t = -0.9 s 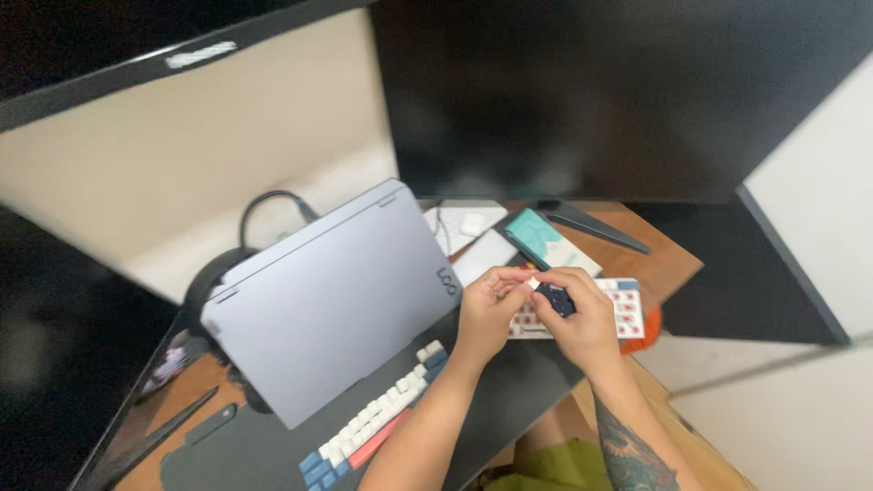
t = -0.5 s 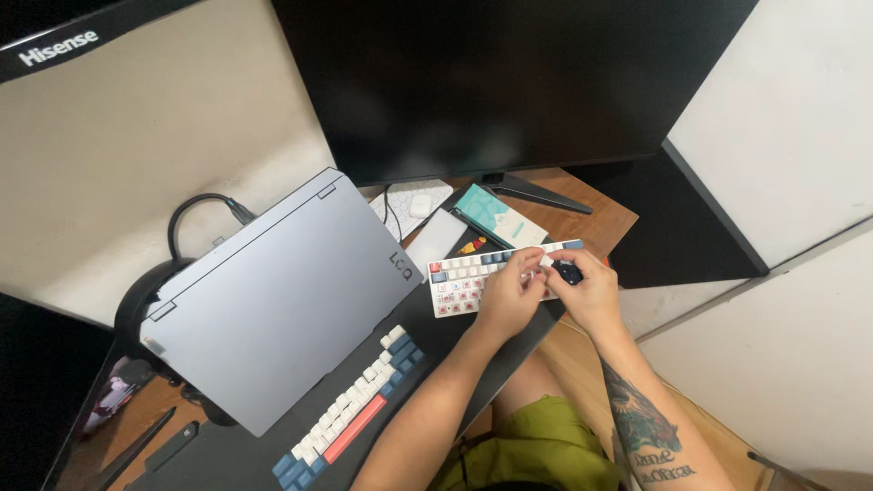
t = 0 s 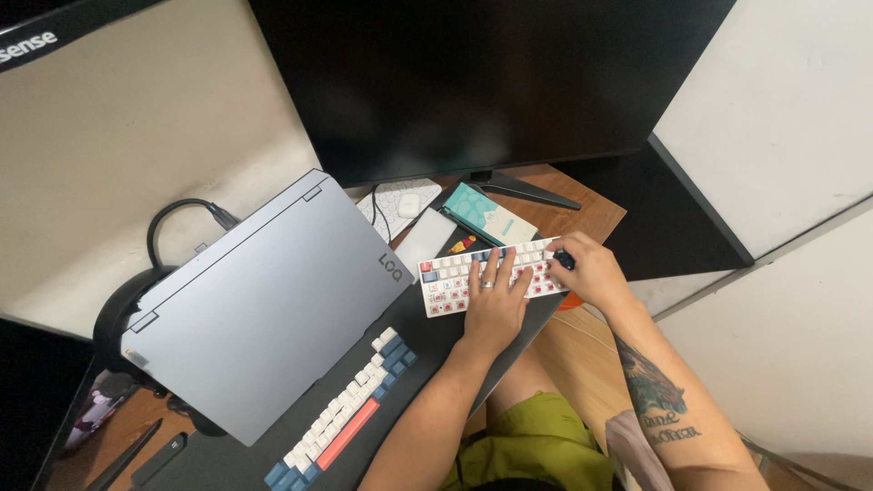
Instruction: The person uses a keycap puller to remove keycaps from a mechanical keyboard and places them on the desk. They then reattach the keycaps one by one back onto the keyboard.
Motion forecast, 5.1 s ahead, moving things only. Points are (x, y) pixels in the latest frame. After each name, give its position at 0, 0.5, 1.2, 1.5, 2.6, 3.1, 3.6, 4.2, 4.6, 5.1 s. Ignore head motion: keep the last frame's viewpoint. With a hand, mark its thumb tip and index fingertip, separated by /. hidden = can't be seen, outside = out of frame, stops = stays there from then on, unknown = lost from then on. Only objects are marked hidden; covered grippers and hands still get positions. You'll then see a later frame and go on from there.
dark blue cleaning cloth: (563, 259) (560, 268) (563, 271) (558, 280) (508, 288) (419, 318) (383, 346) (381, 329) (302, 299) (256, 303)
white keycap: hidden hidden hidden hidden hidden hidden hidden hidden (261, 312) (200, 318)
left hand: (527, 300)/(529, 269) (525, 300)/(527, 269) (524, 299)/(526, 269) (517, 293)/(517, 264) (481, 330)/(466, 292) (351, 365)/(341, 350) (356, 366)/(355, 361) (355, 354)/(351, 348) (270, 325)/(252, 308) (204, 331)/(186, 300)
right hand: (550, 265)/(552, 249) (548, 264)/(545, 255) (550, 267)/(544, 256) (545, 270)/(545, 259) (492, 280)/(492, 273) (398, 319)/(395, 311) (368, 352)/(362, 341) (362, 337)/(356, 323) (285, 304)/(301, 285) (238, 307)/(240, 288)

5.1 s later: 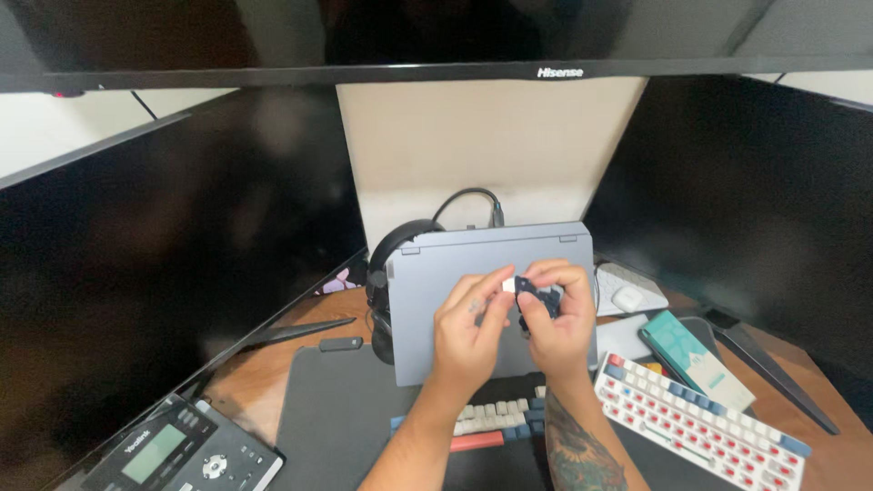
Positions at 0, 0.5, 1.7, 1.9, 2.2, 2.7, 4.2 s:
dark blue cleaning cloth: (540, 299) (541, 298) (527, 298) (514, 303) (526, 306) (531, 307) (539, 315)
left hand: (505, 295)/(510, 268) (505, 296)/(505, 274) (503, 302)/(500, 280) (495, 299)/(491, 278) (506, 303)/(502, 282) (498, 297)/(497, 271) (505, 307)/(509, 286)
right hand: (524, 293)/(540, 282) (523, 296)/(545, 276) (522, 293)/(524, 280) (511, 303)/(508, 284) (528, 301)/(533, 287) (513, 297)/(520, 290) (517, 301)/(525, 298)

